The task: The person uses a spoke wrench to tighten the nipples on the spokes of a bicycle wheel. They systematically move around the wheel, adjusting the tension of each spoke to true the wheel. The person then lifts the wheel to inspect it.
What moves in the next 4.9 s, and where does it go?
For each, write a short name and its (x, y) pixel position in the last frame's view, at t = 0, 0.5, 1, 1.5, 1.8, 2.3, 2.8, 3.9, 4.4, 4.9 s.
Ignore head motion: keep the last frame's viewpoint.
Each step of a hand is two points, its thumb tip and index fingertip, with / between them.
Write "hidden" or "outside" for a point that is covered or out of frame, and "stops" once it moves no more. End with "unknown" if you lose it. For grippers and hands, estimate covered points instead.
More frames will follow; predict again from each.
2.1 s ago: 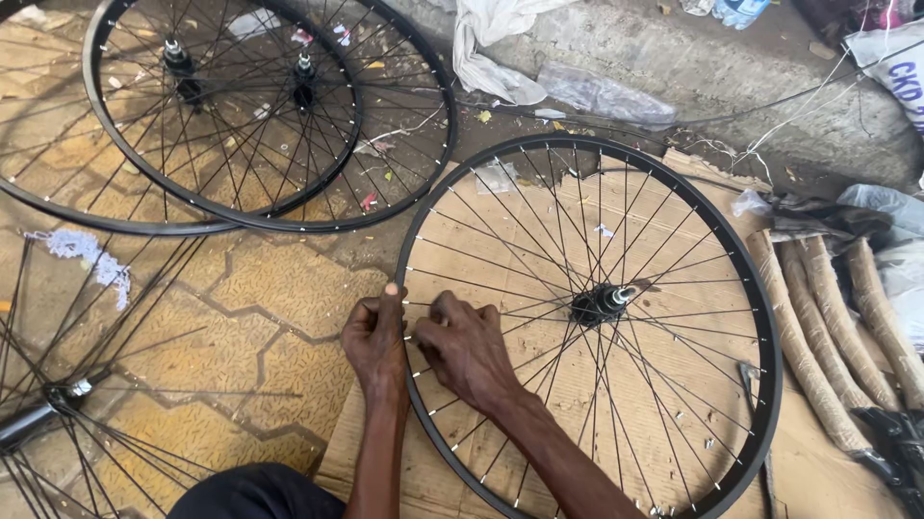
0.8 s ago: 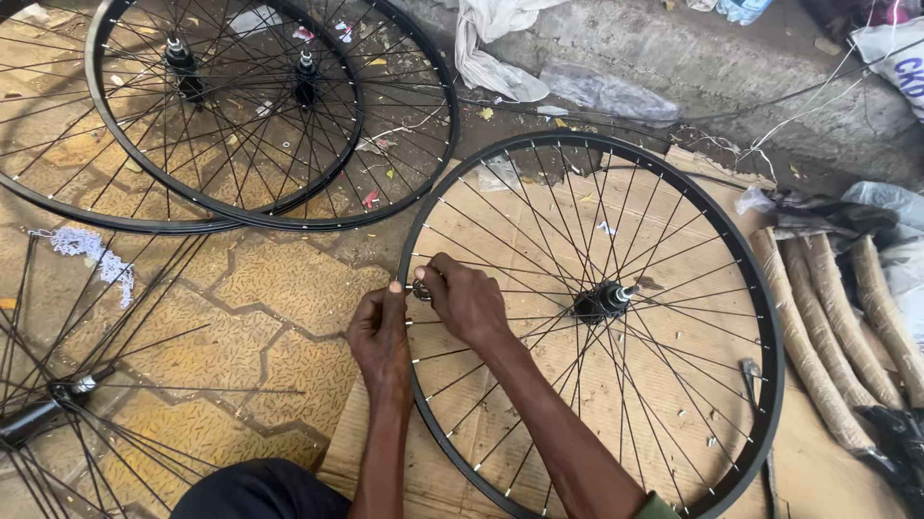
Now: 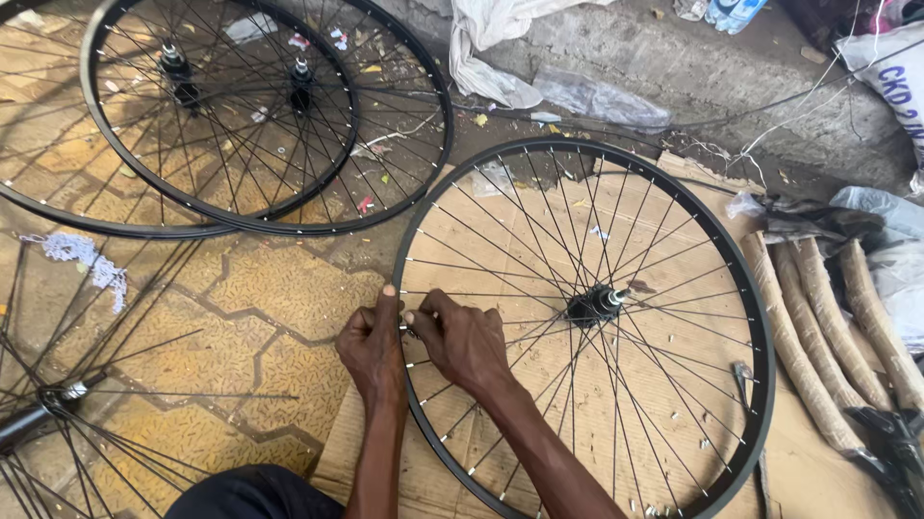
round silver spoke wrench: (409, 323) (422, 294) (415, 296) (430, 292) (415, 323) (414, 321) (419, 358) (406, 323) (425, 341) (417, 361)
left hand: (387, 292)/(386, 339) (391, 291)/(398, 307) (387, 290)/(399, 305) (387, 292)/(395, 310) (387, 289)/(385, 331) (389, 287)/(383, 325) (389, 289)/(382, 327) (385, 295)/(391, 318) stops
right hand: (412, 317)/(425, 323) (420, 313)/(427, 298) (417, 287)/(424, 298) (420, 306)/(429, 284) (416, 321)/(423, 324) (423, 343)/(423, 326) (422, 362)/(433, 360) (406, 320)/(420, 325) (426, 350)/(430, 332) (414, 367)/(426, 363)

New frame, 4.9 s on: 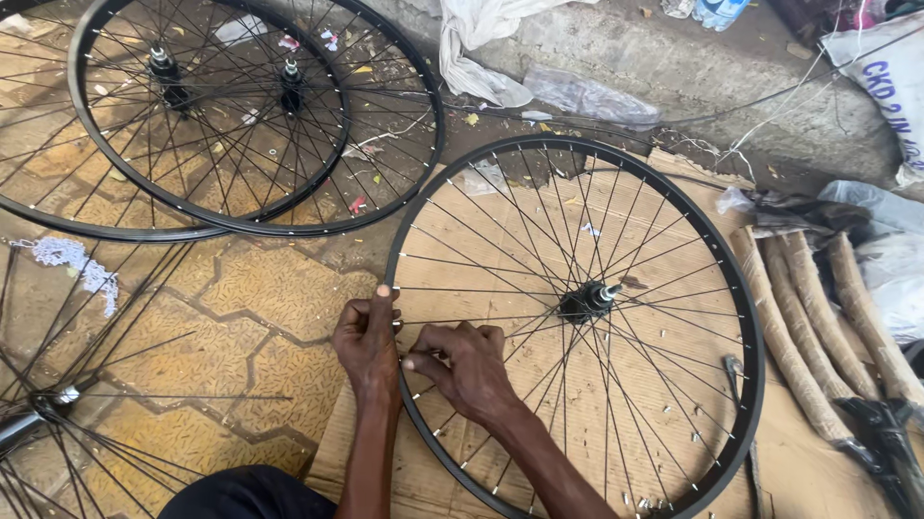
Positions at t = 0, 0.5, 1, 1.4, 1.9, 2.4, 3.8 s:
black spoked bicycle wheel: (582, 307) (582, 314) (593, 318) (583, 316) (599, 299) (762, 222) outside
round silver spoke wrench: (409, 359) (512, 346) (673, 415) (742, 424) (823, 442) hidden hidden
left hand: (382, 288)/(385, 315) (493, 351)/(457, 309) (502, 376)/(483, 352) (514, 385)/(484, 324) (495, 404)/(452, 405) (757, 212)/(646, 200) (815, 323)/(779, 306)
right hand: (405, 365)/(418, 362) (508, 366)/(515, 355) (682, 418)/(669, 426) (714, 419)/(732, 433) (799, 425)/(795, 422) (701, 422)/(680, 426) outside

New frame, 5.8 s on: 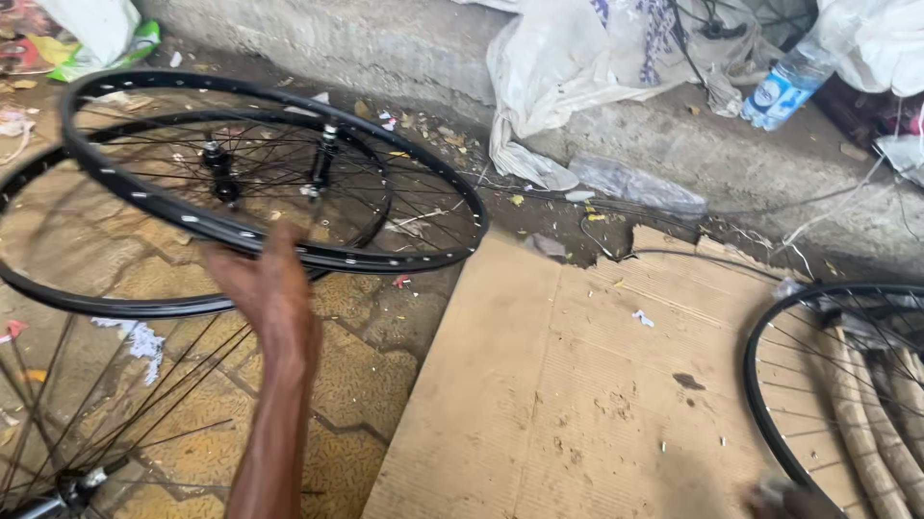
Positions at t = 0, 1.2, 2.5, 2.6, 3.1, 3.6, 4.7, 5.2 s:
black spoked bicycle wheel: (296, 170) (349, 93) (285, 88) (264, 113) (294, 178) stops
black spoked bicycle wheel: (209, 187) (147, 188) (198, 450) (193, 469) (144, 487) (125, 458) (562, 382) (559, 381)
round silver spoke wrench: hidden hidden hidden hidden (364, 252) (388, 436) (787, 450) (817, 439)
left hand: (289, 224)/(205, 227) (185, 273)/(182, 289) (122, 444)/(134, 446) (141, 457)/(153, 457) (194, 425)/(211, 424) (204, 430)/(229, 425) (333, 392)/(342, 387) (371, 351)/(358, 325)

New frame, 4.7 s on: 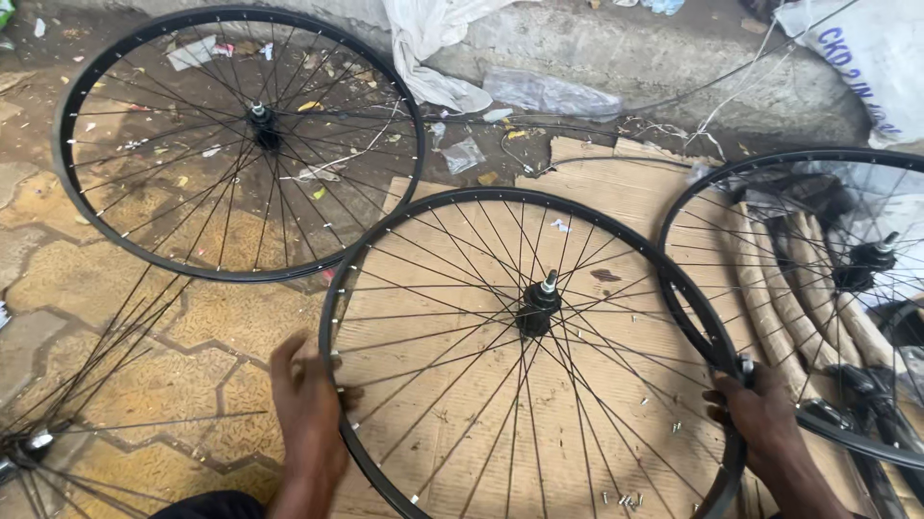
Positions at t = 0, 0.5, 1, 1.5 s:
black spoked bicycle wheel: (536, 324) (531, 323) (523, 331) (501, 298)
round silver spoke wrench: (745, 366) (771, 353) (511, 294) (401, 284)
left hand: (307, 352)/(317, 347) (342, 309)/(327, 285) (336, 314)/(327, 285) (313, 312)/(310, 306)
right hand: (715, 377)/(723, 375) (720, 374)/(764, 363) (498, 317)/(510, 301) (399, 305)/(401, 269)

